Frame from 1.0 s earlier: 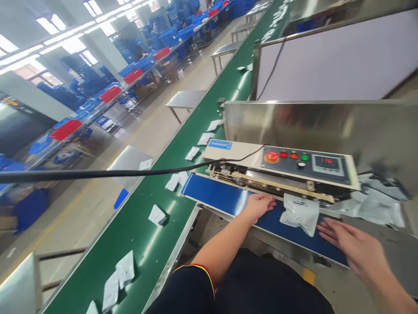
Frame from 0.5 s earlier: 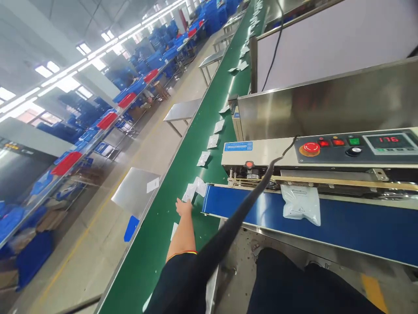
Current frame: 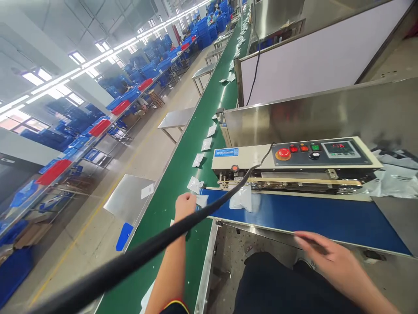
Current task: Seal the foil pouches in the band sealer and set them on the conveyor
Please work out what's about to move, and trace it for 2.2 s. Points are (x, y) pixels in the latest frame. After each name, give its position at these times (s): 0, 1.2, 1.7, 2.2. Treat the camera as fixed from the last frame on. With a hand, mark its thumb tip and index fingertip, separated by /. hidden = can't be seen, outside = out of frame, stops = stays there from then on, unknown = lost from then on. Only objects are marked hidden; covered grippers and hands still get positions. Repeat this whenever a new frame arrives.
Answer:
silver foil pouch: (201, 201) (345, 206) (292, 202) (292, 202)
silver foil pouch: hidden (188, 213) (196, 206) (205, 198)
left hand: (194, 197)/(194, 202) (330, 196)/(332, 203) unknown

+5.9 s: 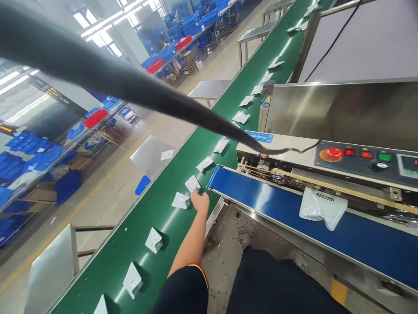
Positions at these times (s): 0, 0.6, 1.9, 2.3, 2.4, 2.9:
silver foil pouch: (192, 184) (219, 186) (304, 188) stops
silver foil pouch: hidden hidden (201, 179) (196, 175) (196, 175) (227, 171)
left hand: (203, 194)/(196, 188) (210, 182)/(207, 187) (270, 190)/(265, 185) (204, 175)/(196, 174) (205, 175)/(199, 173) (218, 168)/(218, 171)

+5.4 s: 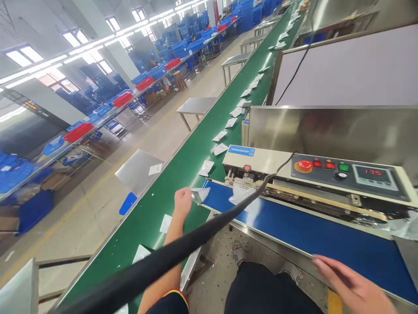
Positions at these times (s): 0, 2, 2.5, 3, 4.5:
silver foil pouch: (200, 194) (258, 193) (258, 193) (258, 193) hidden
silver foil pouch: hidden (184, 198) (239, 218) (399, 262) (267, 203)
left hand: (191, 192)/(189, 198) (188, 201)/(186, 201) (228, 210)/(225, 216) (416, 253)/(398, 266) (185, 197)/(182, 197)

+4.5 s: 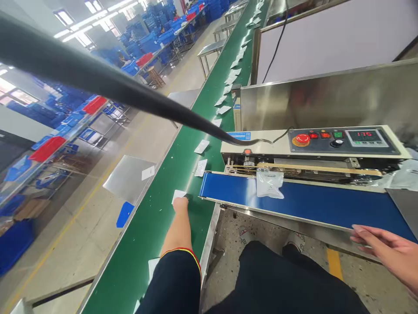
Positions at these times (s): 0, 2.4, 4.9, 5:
silver foil pouch: (178, 196) (275, 186) hidden hidden
silver foil pouch: hidden (190, 199) (261, 182) (261, 182)
left hand: (186, 196)/(183, 197) (187, 202)/(190, 205) (186, 186)/(186, 185) (184, 184)/(185, 182)

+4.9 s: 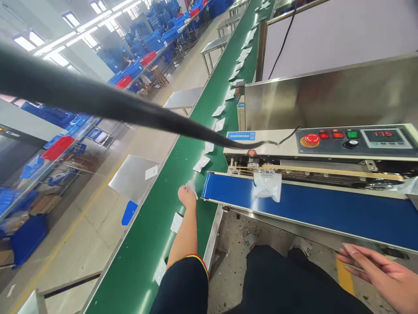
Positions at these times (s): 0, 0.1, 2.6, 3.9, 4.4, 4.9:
silver foil pouch: (191, 187) (191, 183) (250, 183) hidden hidden hidden
silver foil pouch: hidden hidden (206, 177) outside (281, 184) (281, 184)
silver foil pouch: hidden hidden hidden hidden (194, 203) (188, 197)
left hand: (187, 187)/(188, 185) (186, 185)/(186, 182) (196, 182)/(196, 188) (369, 183)/(372, 190) (220, 198)/(216, 191) (181, 195)/(185, 197)
right hand: (347, 249)/(349, 246) (342, 246)/(341, 244) unknown

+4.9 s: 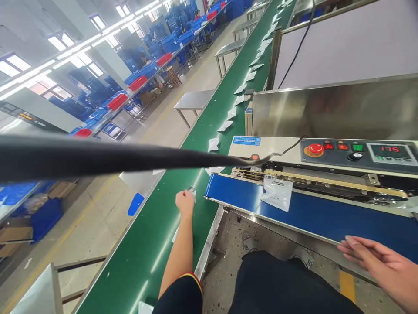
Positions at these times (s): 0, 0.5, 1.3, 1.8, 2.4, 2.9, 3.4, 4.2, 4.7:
silver foil pouch: (192, 194) (407, 236) outside (275, 189) (275, 189) (275, 189) (275, 189) hidden hidden
silver foil pouch: hidden hidden hidden (199, 212) (199, 199) (369, 228) (411, 223) (324, 205) (324, 205)
silver foil pouch: hidden hidden hidden hidden hidden hidden hidden (188, 237) (203, 219)
left hand: (186, 192)/(189, 194) (316, 197)/(318, 204) (366, 202)/(366, 214) (227, 206)/(224, 199) (193, 195)/(195, 200) (354, 204)/(361, 217) (401, 205)/(390, 212) (222, 218)/(216, 210) (199, 221)/(204, 219)
right hand: (345, 239)/(345, 241) (352, 215)/(335, 218) (411, 211)/(406, 217) unknown

